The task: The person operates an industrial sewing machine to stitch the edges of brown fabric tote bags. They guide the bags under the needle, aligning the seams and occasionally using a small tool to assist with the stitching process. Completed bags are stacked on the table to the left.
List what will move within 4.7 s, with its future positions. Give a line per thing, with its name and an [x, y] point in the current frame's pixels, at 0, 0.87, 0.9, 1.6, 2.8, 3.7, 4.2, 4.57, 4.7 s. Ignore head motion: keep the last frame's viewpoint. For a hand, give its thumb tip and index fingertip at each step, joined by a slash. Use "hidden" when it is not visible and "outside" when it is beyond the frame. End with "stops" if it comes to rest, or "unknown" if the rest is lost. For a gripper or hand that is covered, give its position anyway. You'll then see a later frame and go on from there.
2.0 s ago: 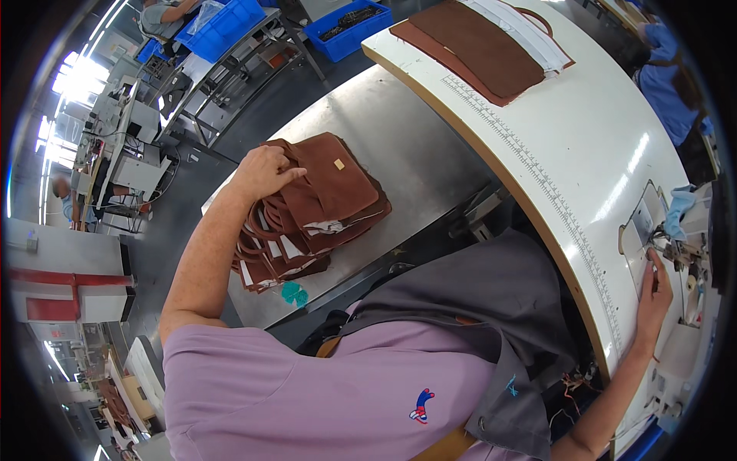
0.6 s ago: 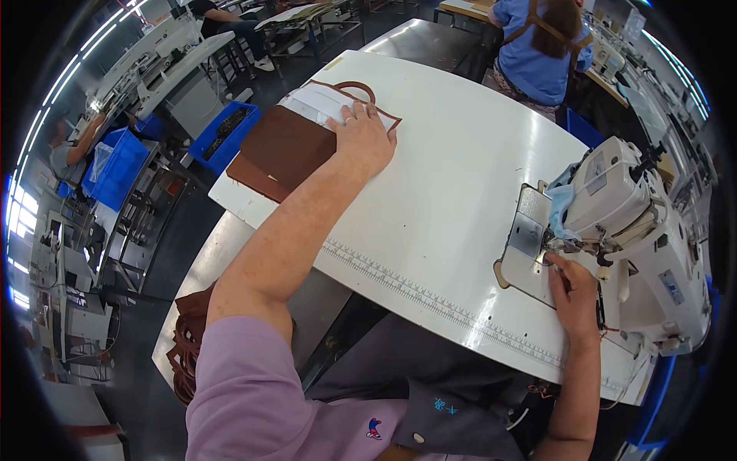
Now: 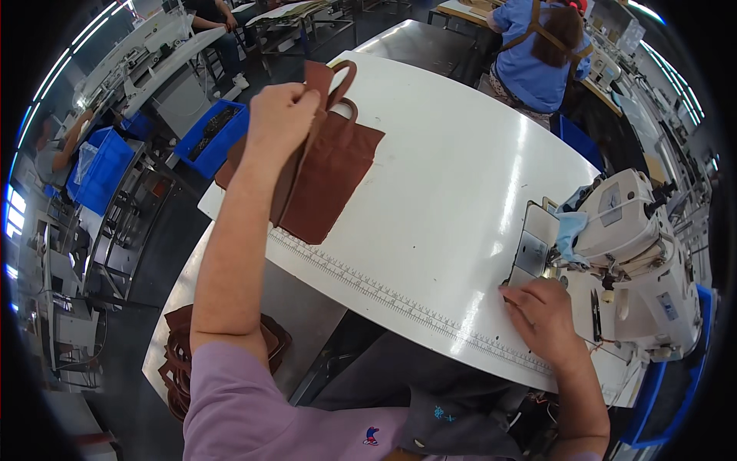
brown fabric tote bag panel: [302, 144] [413, 269] [422, 272] [435, 289] [430, 292] [429, 293] [435, 288] [446, 273] [449, 269]
left hand: [315, 93]/[309, 106] [320, 178]/[338, 180] [340, 189]/[356, 188] [489, 295]/[499, 278] [496, 298]/[493, 292] [499, 299]/[503, 290] [494, 306]/[506, 288] [516, 280]/[522, 263] [520, 277]/[525, 260]
right hand: [508, 307]/[503, 288] [497, 252]/[468, 242] [517, 259]/[487, 254] [522, 310]/[523, 292] [526, 314]/[522, 306] [521, 319]/[519, 309] [525, 312]/[525, 298] [538, 294]/[544, 279] [541, 290]/[545, 276]

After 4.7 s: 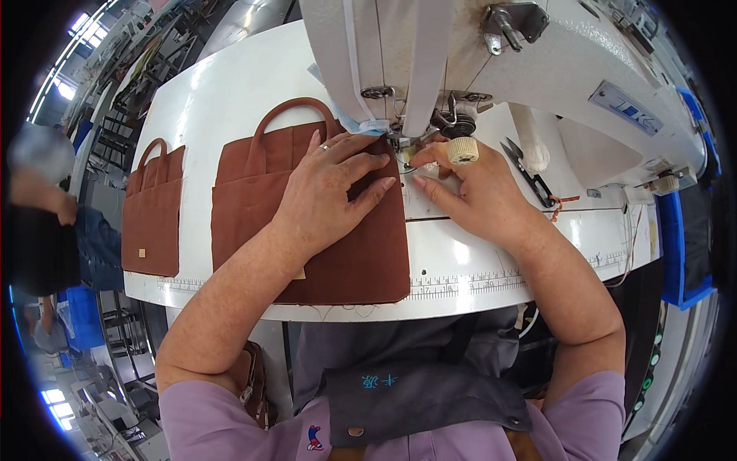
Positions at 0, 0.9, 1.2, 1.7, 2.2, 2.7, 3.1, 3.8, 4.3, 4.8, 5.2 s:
brown fabric tote bag panel: [311, 218] [308, 199] [312, 203] [311, 199] [309, 193] [308, 192] [310, 187] [309, 196] [309, 185] [311, 186] [304, 181]
left hand: [385, 182]/[382, 158] [387, 174]/[385, 150] [387, 178]/[386, 150] [388, 174]/[387, 149] [383, 169]/[385, 144] [383, 163]/[386, 140] [386, 161]/[385, 137] [382, 176]/[383, 149] [384, 159]/[381, 138] [384, 157]/[380, 136] [383, 154]/[384, 132]
right hand: [420, 182]/[419, 163] [418, 177]/[405, 159] [421, 180]/[409, 164] [420, 179]/[406, 160] [425, 165]/[425, 153] [431, 150]/[434, 149] [457, 114]/[444, 136] [466, 96]/[444, 131] [458, 125]/[431, 146] [453, 134]/[431, 147] [435, 167]/[443, 168]

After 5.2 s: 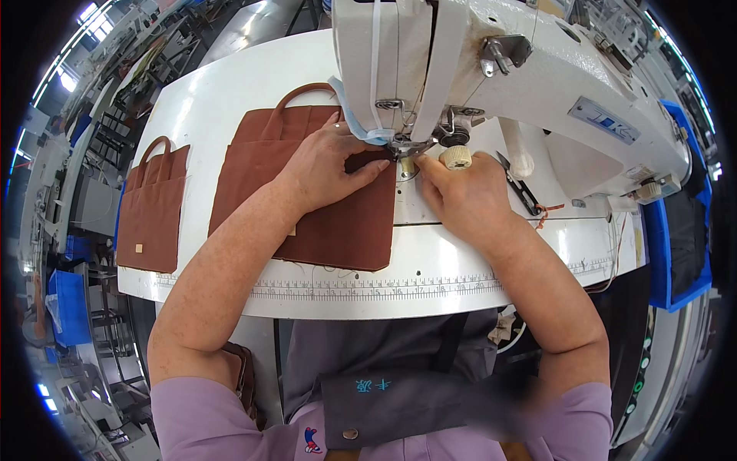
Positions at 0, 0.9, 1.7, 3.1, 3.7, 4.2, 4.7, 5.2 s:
brown fabric tote bag panel: [304, 187] [311, 187] [316, 189] [313, 190] [312, 172] stops
left hand: [379, 165]/[382, 144] [375, 240]/[379, 169] [363, 204]/[377, 179] [383, 280]/[387, 192] [372, 224]/[387, 171] [374, 241]/[381, 219] [371, 236]/[377, 226] [370, 226]/[375, 221]
right hand: [428, 178]/[435, 179] [410, 206]/[405, 187] [392, 224]/[403, 192] [411, 213]/[410, 186] [409, 201]/[407, 171] [408, 220]/[403, 202] [413, 225]/[411, 219] [409, 226]/[405, 215]

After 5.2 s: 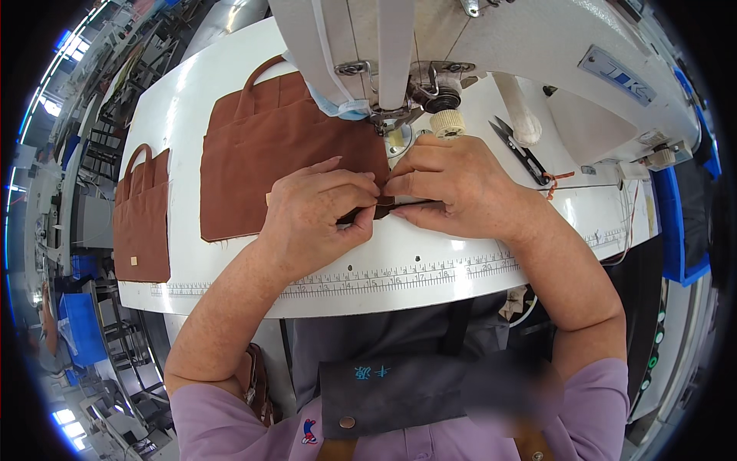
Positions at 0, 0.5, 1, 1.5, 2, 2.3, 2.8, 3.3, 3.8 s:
brown fabric tote bag panel: [294, 154] [295, 156] [296, 157] [294, 156] [294, 155] [294, 156] [292, 154] [289, 142] [279, 117]
left hand: [363, 209]/[367, 204] [369, 217]/[368, 201] [352, 225]/[356, 214] [363, 202]/[358, 199] [364, 197]/[357, 195] [364, 198]/[358, 197] [354, 222]/[374, 209] [343, 203]/[379, 188] [334, 148]/[370, 138]
right hand: [405, 206]/[398, 194] [400, 202]/[395, 195] [395, 196]/[393, 189] [394, 194]/[393, 184] [392, 199]/[394, 185] [390, 196]/[393, 186] [412, 211]/[401, 200] [407, 191]/[406, 182] [406, 174]/[398, 149]

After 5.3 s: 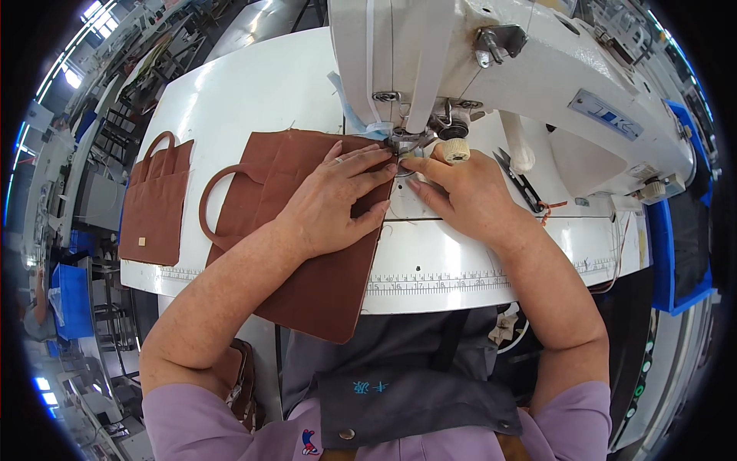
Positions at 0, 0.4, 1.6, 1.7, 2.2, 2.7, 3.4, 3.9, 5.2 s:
brown fabric tote bag panel: [305, 225] [320, 233] [324, 240] [323, 240] [322, 242] [317, 238] [320, 236] [321, 200] [315, 118]
left hand: [377, 209]/[391, 168] [393, 197]/[392, 160] [376, 327]/[392, 300] [369, 318]/[385, 291] [368, 311]/[382, 291] [303, 290]/[323, 263] [382, 299]/[401, 256] [383, 250]/[402, 214] [373, 182]/[385, 162]
right hand: [413, 187]/[410, 167] [416, 180]/[412, 164] [377, 320]/[382, 336] [378, 324]/[380, 339] [408, 330]/[410, 315] [395, 325]/[394, 323] [409, 329]/[409, 323] [414, 288]/[413, 278] [410, 188]/[404, 170]

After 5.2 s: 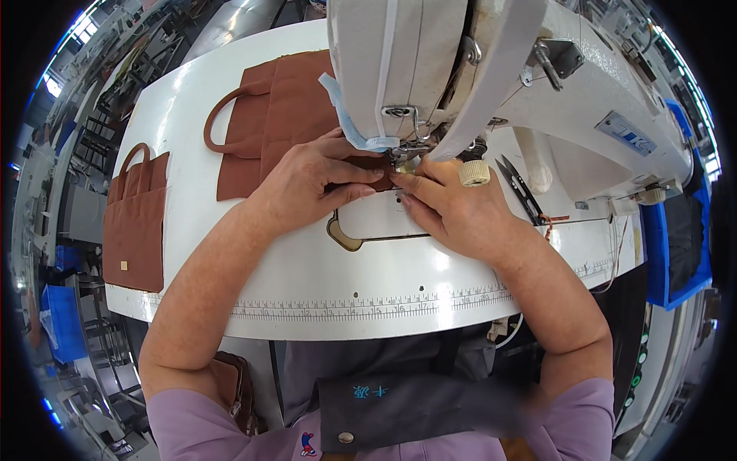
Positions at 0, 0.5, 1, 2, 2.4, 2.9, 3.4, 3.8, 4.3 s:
brown fabric tote bag panel: [302, 124] [302, 127] [285, 155] [277, 161] [319, 264] [309, 249] stops
left hand: [367, 193]/[379, 171] [366, 178]/[382, 158] [358, 194]/[383, 170] [358, 188]/[377, 160] [382, 223]/[384, 178] [370, 211]/[382, 167] [386, 281]/[389, 260] [361, 266]/[371, 257] [357, 260]/[360, 255]
right hand: [408, 199]/[401, 180] [411, 197]/[406, 176] [410, 194]/[402, 180] [410, 194]/[403, 176] [410, 192]/[400, 172] [413, 193]/[402, 173] [414, 205]/[410, 192] [408, 229]/[406, 213] [399, 222]/[398, 209]

